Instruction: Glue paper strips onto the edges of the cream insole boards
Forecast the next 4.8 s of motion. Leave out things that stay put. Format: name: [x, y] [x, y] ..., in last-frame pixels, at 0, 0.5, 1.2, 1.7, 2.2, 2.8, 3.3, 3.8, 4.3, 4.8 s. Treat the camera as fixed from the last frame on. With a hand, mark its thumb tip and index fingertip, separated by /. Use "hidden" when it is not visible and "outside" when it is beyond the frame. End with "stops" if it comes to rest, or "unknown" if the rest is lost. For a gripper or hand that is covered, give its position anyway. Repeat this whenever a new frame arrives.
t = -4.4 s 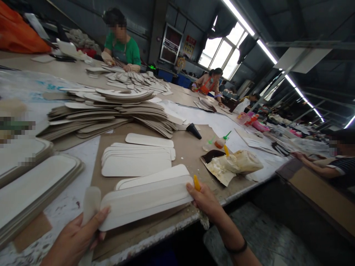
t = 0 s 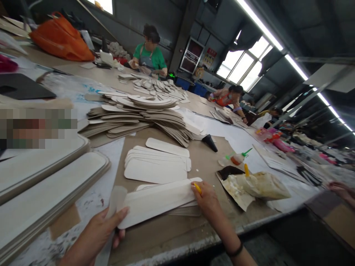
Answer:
yellow-handled glue brush: [199, 189] [192, 192] [193, 190] [194, 189] [192, 189] [199, 190] [186, 182] [211, 188] [218, 195] [212, 183]
bunch of translucent paper strips: [113, 214] [115, 213] [118, 212] [114, 219] [117, 216] [120, 210] [122, 206] [112, 215] [97, 229] [109, 193]
cream insole board: [160, 202] [174, 190] [163, 200] [166, 198] [164, 200] [162, 201] [159, 201] [161, 203] [168, 204] [166, 188]
right hand: [197, 187]/[193, 187] [188, 195]/[190, 187] [197, 190]/[191, 189] [195, 189]/[189, 188] [195, 187]/[191, 188] [198, 188]/[196, 190] [187, 179]/[183, 179] [205, 182]/[205, 192] [204, 190]/[207, 199] [200, 177]/[204, 190]

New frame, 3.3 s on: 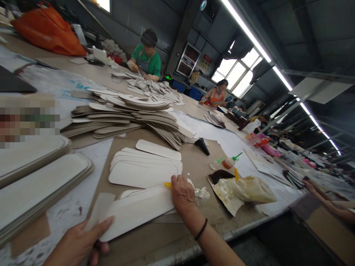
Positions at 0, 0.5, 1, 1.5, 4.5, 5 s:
yellow-handled glue brush: [173, 187] [198, 192] [204, 200] [198, 188] [246, 182] [265, 196]
bunch of translucent paper strips: [98, 217] [83, 229] [61, 248] [80, 204] hidden hidden
cream insole board: [143, 208] [143, 211] [149, 213] [148, 195] [142, 176] [142, 176]
left hand: [114, 216]/[106, 230] [111, 218]/[103, 234] [95, 214]/[96, 236] [108, 194]/[98, 222] unknown
right hand: [174, 184]/[171, 184] [192, 186]/[192, 197] [190, 195]/[194, 204] [187, 182]/[191, 195] [243, 182]/[241, 183] [261, 188]/[257, 192]

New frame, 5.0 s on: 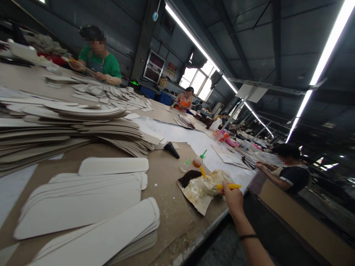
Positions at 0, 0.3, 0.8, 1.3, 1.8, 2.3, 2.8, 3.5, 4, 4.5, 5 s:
yellow-handled glue brush: [225, 186] [202, 198] [99, 251] [69, 263] [85, 253] [156, 214] outside [157, 220] [115, 246] outside outside
cream insole board: [97, 238] [78, 249] outside outside outside outside outside outside hidden hidden hidden

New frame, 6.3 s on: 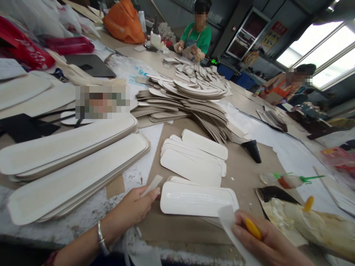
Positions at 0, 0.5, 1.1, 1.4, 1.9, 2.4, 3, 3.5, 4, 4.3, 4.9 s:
yellow-handled glue brush: [253, 229] [188, 188] [188, 196] [244, 208] [233, 200] [246, 205] [259, 223] [253, 198] [255, 205] [214, 207] [216, 207]
bunch of translucent paper strips: [149, 191] [154, 187] [157, 186] [156, 187] [158, 190] [159, 190] [142, 201] [153, 163] [160, 194] stops
cream insole board: [198, 200] [198, 200] [196, 201] [191, 203] [189, 204] [189, 203] [195, 203] [196, 178] [191, 167] stops
translucent paper strip: [239, 240] [198, 212] [197, 219] [191, 198] [187, 200] [188, 200] [195, 202] [196, 177] [191, 167] stops
left hand: [163, 188]/[156, 202] [166, 189]/[157, 203] [171, 193]/[166, 198] [169, 193]/[158, 204] [172, 199]/[156, 208] [173, 198]/[157, 209] [165, 202]/[148, 213] [172, 166]/[157, 178] [172, 197]/[165, 200] [172, 199]/[167, 198] [170, 200]/[166, 203]
right hand: [220, 224]/[233, 240] [180, 195]/[185, 197] [186, 205]/[193, 205] [231, 207]/[235, 215] [227, 200]/[229, 204] [243, 204]/[239, 206] [242, 210]/[244, 222] [239, 182]/[239, 199] [267, 193]/[240, 194] [214, 198]/[207, 200] [209, 201]/[210, 202]

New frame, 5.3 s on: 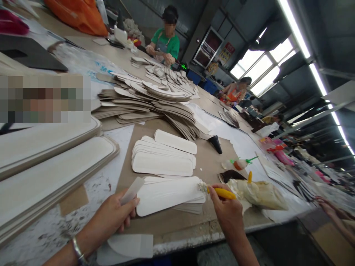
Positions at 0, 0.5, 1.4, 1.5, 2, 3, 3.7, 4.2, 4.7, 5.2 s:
yellow-handled glue brush: [217, 191] [215, 193] [197, 193] [209, 193] [178, 204] [206, 218] [154, 186] [153, 187] [149, 187] [204, 191]
bunch of translucent paper strips: [130, 193] [130, 192] [128, 193] [128, 192] [144, 207] [169, 250] [128, 188] [131, 189] [134, 189] [130, 190]
translucent paper strip: hidden hidden hidden hidden hidden [189, 228] [174, 217] [175, 215] [175, 219] [168, 195]
left hand: [143, 197]/[136, 206] [143, 198]/[135, 210] [142, 197]/[136, 205] [142, 197]/[135, 205] [159, 210]/[156, 226] [174, 243]/[164, 259] [142, 189]/[134, 203] [143, 191]/[140, 195] [146, 192]/[141, 195] [145, 193]/[133, 202]
right hand: [210, 186]/[211, 187] [203, 190]/[205, 190] [190, 190]/[191, 191] [203, 188]/[205, 190] [166, 202]/[166, 207] [200, 203]/[200, 208] [150, 192]/[153, 192] [150, 192]/[154, 193] [149, 194]/[154, 191] [200, 193]/[199, 197]

